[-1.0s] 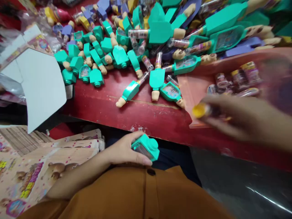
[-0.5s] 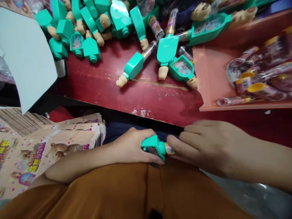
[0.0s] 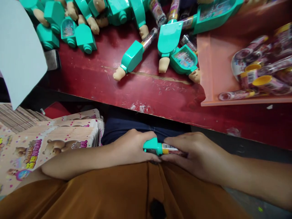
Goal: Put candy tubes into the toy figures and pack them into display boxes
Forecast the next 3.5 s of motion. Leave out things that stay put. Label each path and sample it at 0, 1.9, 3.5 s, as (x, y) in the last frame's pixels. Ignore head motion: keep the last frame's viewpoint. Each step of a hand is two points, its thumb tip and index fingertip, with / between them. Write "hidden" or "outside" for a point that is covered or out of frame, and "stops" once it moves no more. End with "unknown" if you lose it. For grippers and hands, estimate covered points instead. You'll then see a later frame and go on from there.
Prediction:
teal toy figure: (85, 37) (69, 76) (149, 145)
left hand: (160, 162)/(152, 149) (66, 56)/(55, 47) (153, 156)/(149, 146)
right hand: (163, 153)/(169, 156) outside (159, 155)/(167, 157)

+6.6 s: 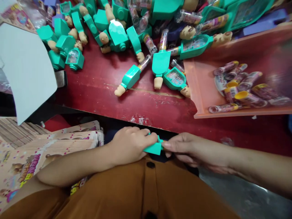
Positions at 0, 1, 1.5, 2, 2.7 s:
teal toy figure: (74, 58) (74, 58) (79, 49) (138, 140) (153, 147)
left hand: (147, 146)/(152, 140) (108, 58)/(102, 35) (83, 42)/(73, 41) (153, 148)/(145, 131) (167, 168)/(159, 150)

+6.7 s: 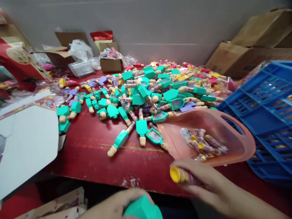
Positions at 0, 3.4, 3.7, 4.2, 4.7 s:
teal toy figure: hidden (112, 148) (131, 159) (131, 175) (128, 164)
yellow-capped candy tube: hidden (211, 144) (150, 174) (153, 189) (146, 175)
left hand: outside/(152, 202) (111, 140)/(114, 137) (125, 148)/(124, 142) (128, 168)/(128, 160) (122, 145)/(119, 150)
right hand: (180, 181)/(170, 170) (197, 144)/(192, 143) (144, 178)/(142, 170) (143, 190)/(146, 197) (142, 178)/(141, 169)

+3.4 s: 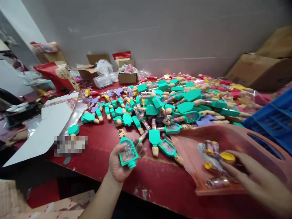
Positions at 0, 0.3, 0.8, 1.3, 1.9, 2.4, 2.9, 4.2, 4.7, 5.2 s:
teal toy figure: (127, 151) (145, 164) (145, 179) (142, 168) (140, 179) hidden hidden hidden hidden hidden
yellow-capped candy tube: (230, 160) (163, 182) (166, 197) (159, 183) hidden hidden hidden hidden hidden hidden
teal toy figure: (73, 130) (73, 130) (73, 130) (73, 130) (73, 130) (75, 128) (105, 143) outside (154, 217) (152, 191)
yellow-capped candy tube: hidden hidden hidden hidden hidden hidden (202, 143) outside (177, 218) (173, 194)
left hand: (127, 144)/(130, 141) (139, 152)/(138, 147) (143, 171)/(142, 164) (137, 150)/(134, 154) (134, 157)/(135, 162) (82, 129)/(73, 132) (109, 147)/(108, 147) outside (145, 211)/(152, 209) (147, 184)/(153, 184)
right hand: (214, 159)/(209, 157) (157, 184)/(155, 177) (156, 196)/(159, 205) (154, 184)/(153, 177) unknown

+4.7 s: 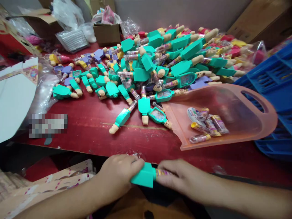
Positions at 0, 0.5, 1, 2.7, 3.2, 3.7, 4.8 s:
teal toy figure: (143, 175) (141, 157) (144, 149) hidden hidden hidden hidden
yellow-capped candy tube: (163, 175) (161, 157) (164, 148) hidden hidden hidden hidden
teal toy figure: (62, 92) (62, 92) (62, 92) hidden (64, 97) (129, 159) (152, 208)
yellow-capped candy tube: hidden hidden hidden hidden hidden (168, 145) (170, 206)
left hand: (135, 173)/(141, 171) (136, 153)/(142, 152) (136, 145)/(143, 144) unknown
right hand: (156, 177)/(163, 186) (159, 164)/(159, 164) (161, 156)/(163, 154) (210, 108)/(206, 112) unknown

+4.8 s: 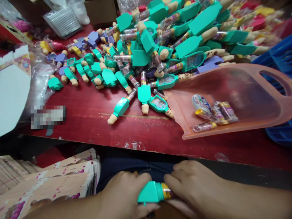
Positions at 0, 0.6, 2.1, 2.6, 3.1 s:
teal toy figure: (150, 193) (149, 197) hidden (204, 11) (204, 11)
yellow-capped candy tube: (168, 192) (167, 194) hidden hidden (179, 42)
teal toy figure: (55, 83) (55, 83) (55, 83) (64, 110) (80, 151)
left hand: (151, 208)/(145, 188) (146, 211)/(145, 194) (78, 94)/(71, 89) unknown
right hand: (169, 198)/(172, 193) (165, 207)/(172, 203) unknown

